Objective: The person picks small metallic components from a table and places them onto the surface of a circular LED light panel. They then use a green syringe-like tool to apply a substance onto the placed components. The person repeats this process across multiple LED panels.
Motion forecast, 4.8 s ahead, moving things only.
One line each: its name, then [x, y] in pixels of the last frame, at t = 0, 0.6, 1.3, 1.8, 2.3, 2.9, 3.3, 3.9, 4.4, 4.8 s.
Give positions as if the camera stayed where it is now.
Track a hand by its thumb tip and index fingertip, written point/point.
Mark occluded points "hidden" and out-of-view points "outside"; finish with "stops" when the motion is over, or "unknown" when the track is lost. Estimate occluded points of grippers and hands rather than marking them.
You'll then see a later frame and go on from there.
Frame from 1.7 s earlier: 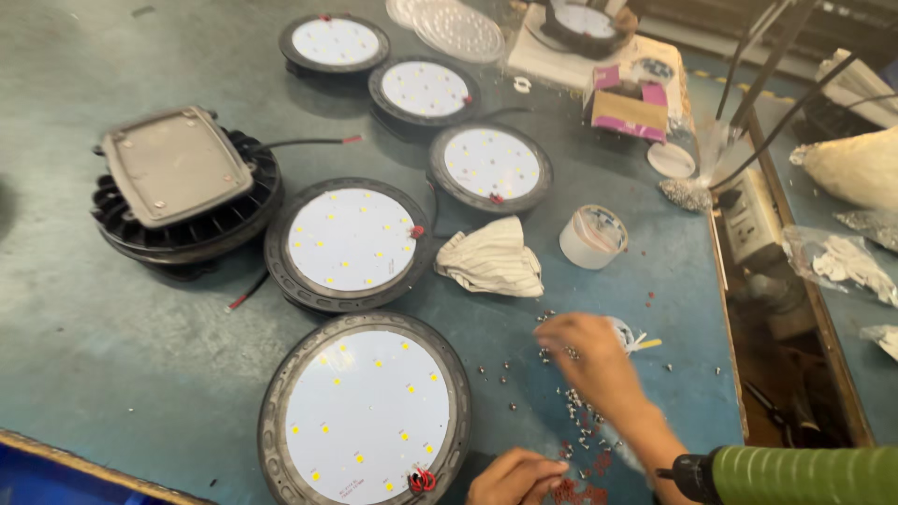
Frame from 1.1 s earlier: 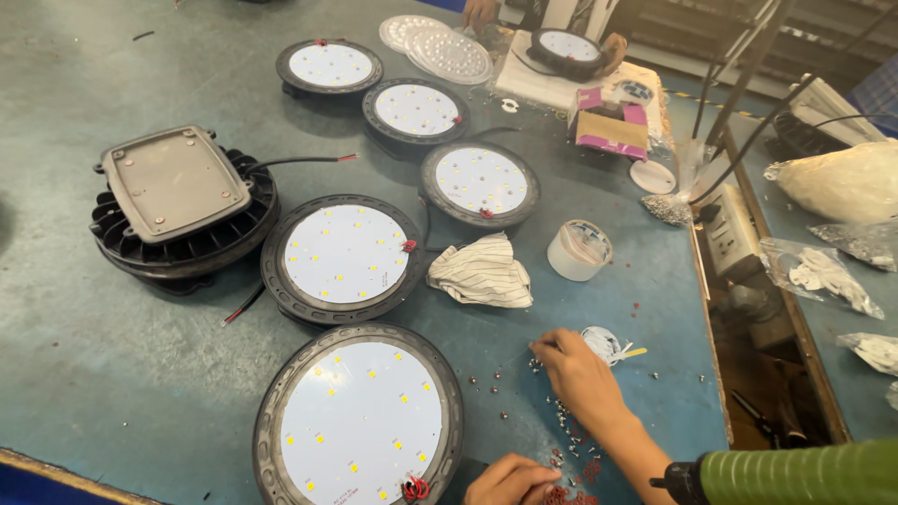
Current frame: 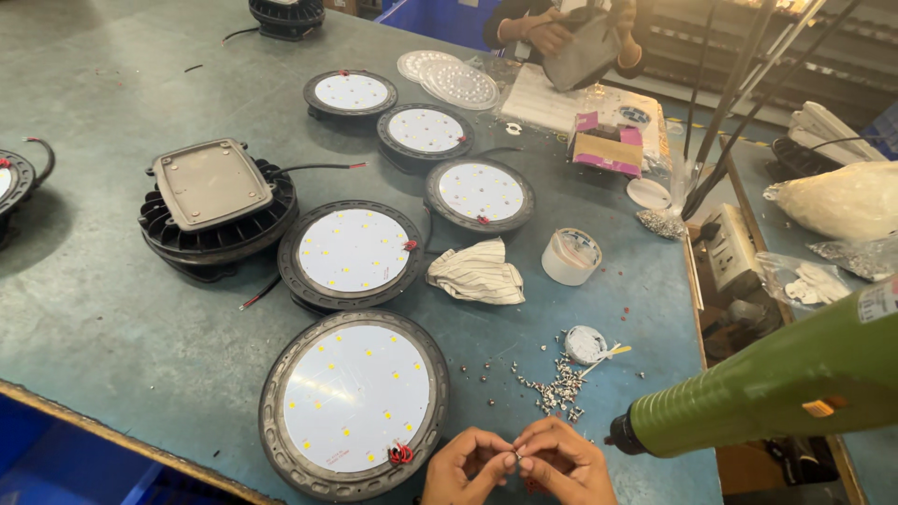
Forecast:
small silver screw: hidden hidden hidden hidden hidden hidden hidden hidden [542, 414] [521, 450]
left hand: [510, 457]/[507, 448] [507, 458]/[511, 451] [509, 457]/[511, 449] [513, 459]/[515, 444] [510, 464]/[513, 453] [520, 460]/[529, 448] [519, 465]/[528, 450] [519, 463]/[528, 451] [515, 458]/[520, 448] [509, 452]/[512, 443]
right hand: [528, 463]/[526, 456] [526, 460]/[525, 455] [525, 461]/[530, 457] [526, 459]/[532, 453] [529, 457]/[527, 443] [487, 339]/[484, 331] [512, 348]/[507, 333] [546, 397]/[537, 381] [546, 421]/[547, 412] [530, 463]/[528, 456]

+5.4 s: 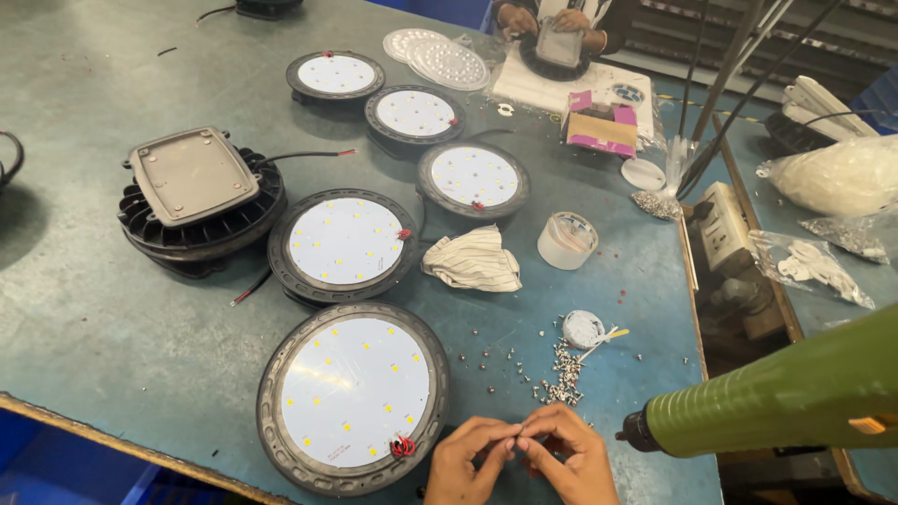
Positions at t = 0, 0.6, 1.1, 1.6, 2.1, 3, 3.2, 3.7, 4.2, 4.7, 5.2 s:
small silver screw: [516, 438] [543, 384] hidden hidden hidden hidden hidden hidden hidden hidden hidden
small silver screw: hidden hidden hidden hidden hidden hidden hidden [533, 433] [530, 433] [551, 409] hidden
left hand: [508, 444]/[516, 427] [512, 437]/[519, 420] [518, 443]/[524, 428] [522, 449]/[527, 436] [516, 453]/[522, 435] [523, 477]/[528, 466] [532, 459]/[526, 451] [522, 434]/[528, 431] [521, 438]/[530, 432] [527, 445]/[536, 431] [528, 448]/[530, 443]
right hand: [524, 442]/[524, 436] [551, 400]/[551, 388] [495, 332]/[498, 326] [542, 381]/[533, 368] [578, 400]/[572, 386] [558, 432]/[556, 421] [561, 430]/[562, 420] [543, 444]/[538, 438] [541, 443]/[540, 426] [557, 407]/[559, 398] [481, 346]/[475, 329]

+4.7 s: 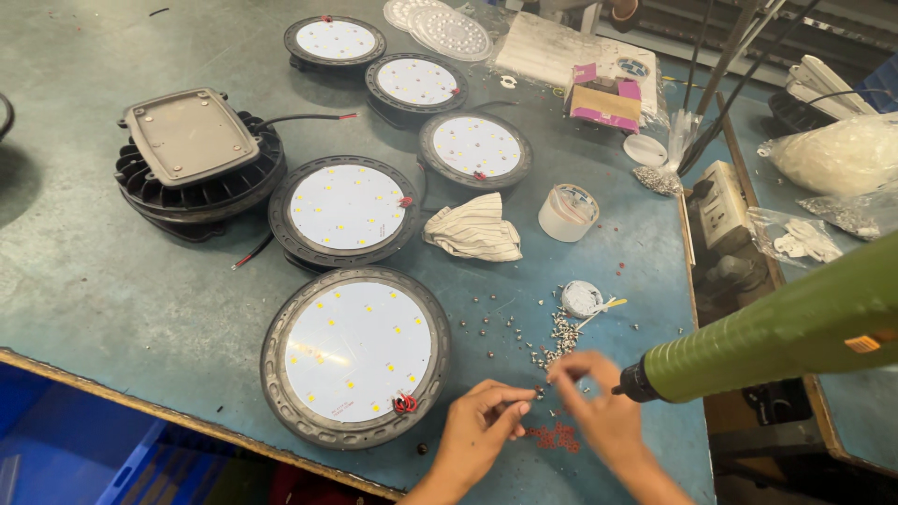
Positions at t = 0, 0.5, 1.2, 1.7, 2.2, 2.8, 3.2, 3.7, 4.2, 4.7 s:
small silver screw: hidden hidden hidden [533, 391] [519, 402] [524, 400] [528, 404] hidden hidden hidden
left hand: [524, 409]/[534, 395] [525, 411]/[527, 407] [525, 415]/[530, 409] [510, 402]/[514, 394] [511, 402]/[513, 397] [514, 403]/[518, 397] [518, 409]/[522, 403] [527, 413]/[530, 404] [528, 416]/[527, 409] [529, 420]/[530, 412]
right hand: [555, 372]/[557, 363] [481, 315]/[475, 299] [514, 339]/[518, 333] [541, 401]/[541, 395] [526, 412]/[526, 405] [532, 407]/[532, 398] [533, 407]/[536, 398] [480, 317]/[483, 309] [523, 319]/[524, 310] [517, 331]/[515, 323]

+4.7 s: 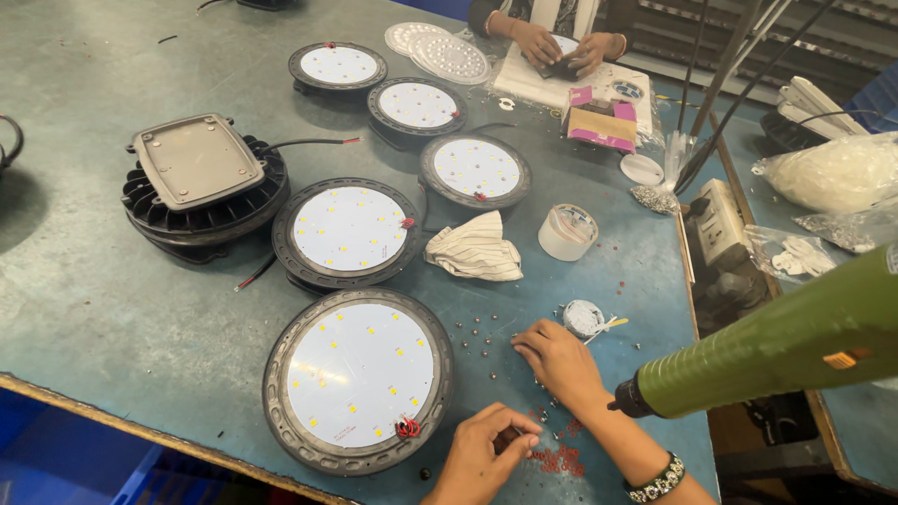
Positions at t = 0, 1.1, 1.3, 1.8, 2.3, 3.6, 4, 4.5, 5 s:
left hand: [532, 441]/[533, 432] [515, 421]/[518, 413] [513, 422]/[516, 410] [514, 424]/[520, 416] [520, 419]/[526, 415] [521, 428]/[523, 419] [517, 423]/[522, 414] [515, 428]/[524, 417] [518, 426]/[529, 409]
right hand: [518, 350]/[517, 342] [537, 428]/[536, 423] [536, 430]/[532, 426] [531, 425]/[530, 417] [544, 407]/[545, 401] [521, 356]/[524, 347] [533, 432]/[534, 424] [533, 429]/[533, 421] [534, 421]/[537, 411]

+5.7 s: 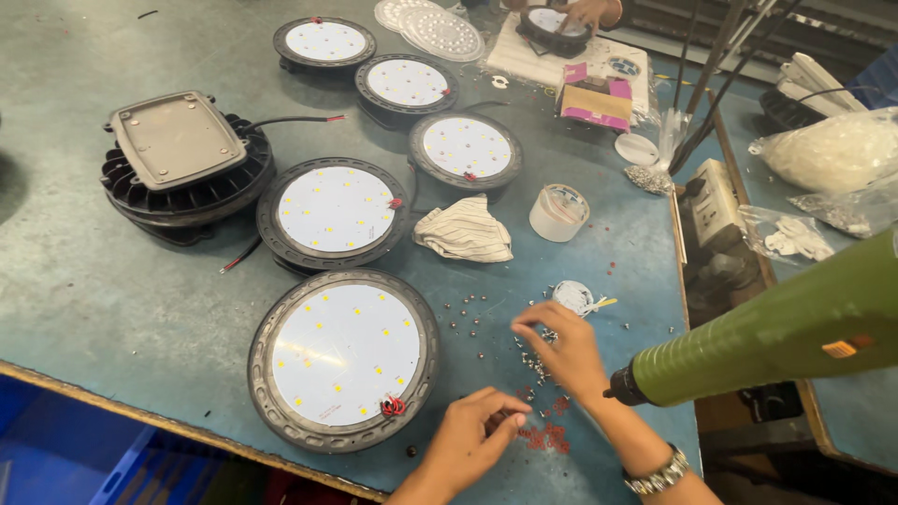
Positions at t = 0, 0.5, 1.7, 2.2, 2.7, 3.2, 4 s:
small silver screw: hidden hidden [542, 383] [526, 396] [510, 399] stops
left hand: [520, 418]/[525, 412] [519, 418]/[523, 412] [510, 450]/[515, 436] [508, 407]/[506, 407] [502, 395]/[508, 394] [503, 404]/[510, 394] [502, 406]/[508, 393]
right hand: [519, 330]/[522, 323] [514, 320]/[512, 308] [548, 391]/[544, 381] [538, 399]/[533, 393] [518, 410]/[516, 404] [519, 409]/[519, 400] [522, 408]/[523, 397]

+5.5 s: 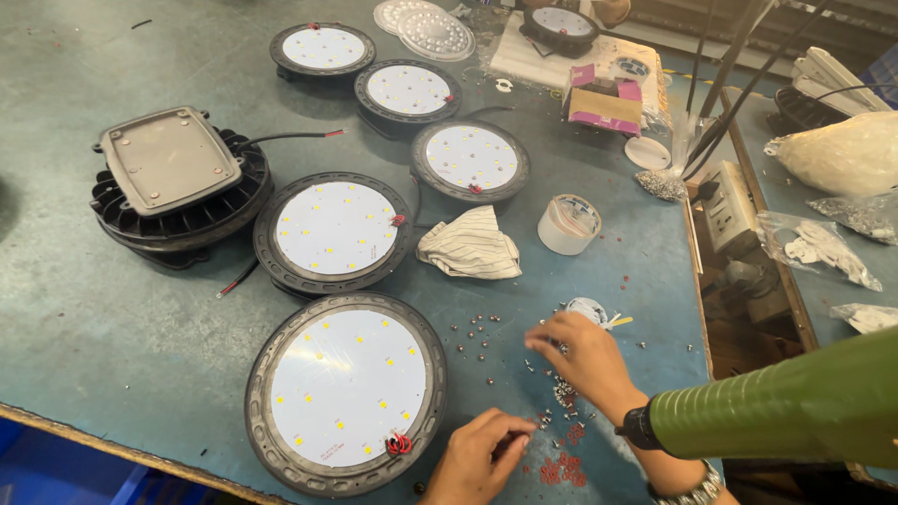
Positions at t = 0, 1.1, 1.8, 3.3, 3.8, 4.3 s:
left hand: [520, 441]/[527, 429] [513, 437]/[516, 427] [508, 434]/[519, 422] [529, 461]/[536, 448] [559, 493]/[557, 482] [533, 431]/[536, 423]
right hand: [533, 345]/[533, 335] [533, 440]/[535, 434] [528, 435]/[531, 426] [529, 379]/[528, 368] [567, 410]/[564, 402] [569, 418]/[571, 410]

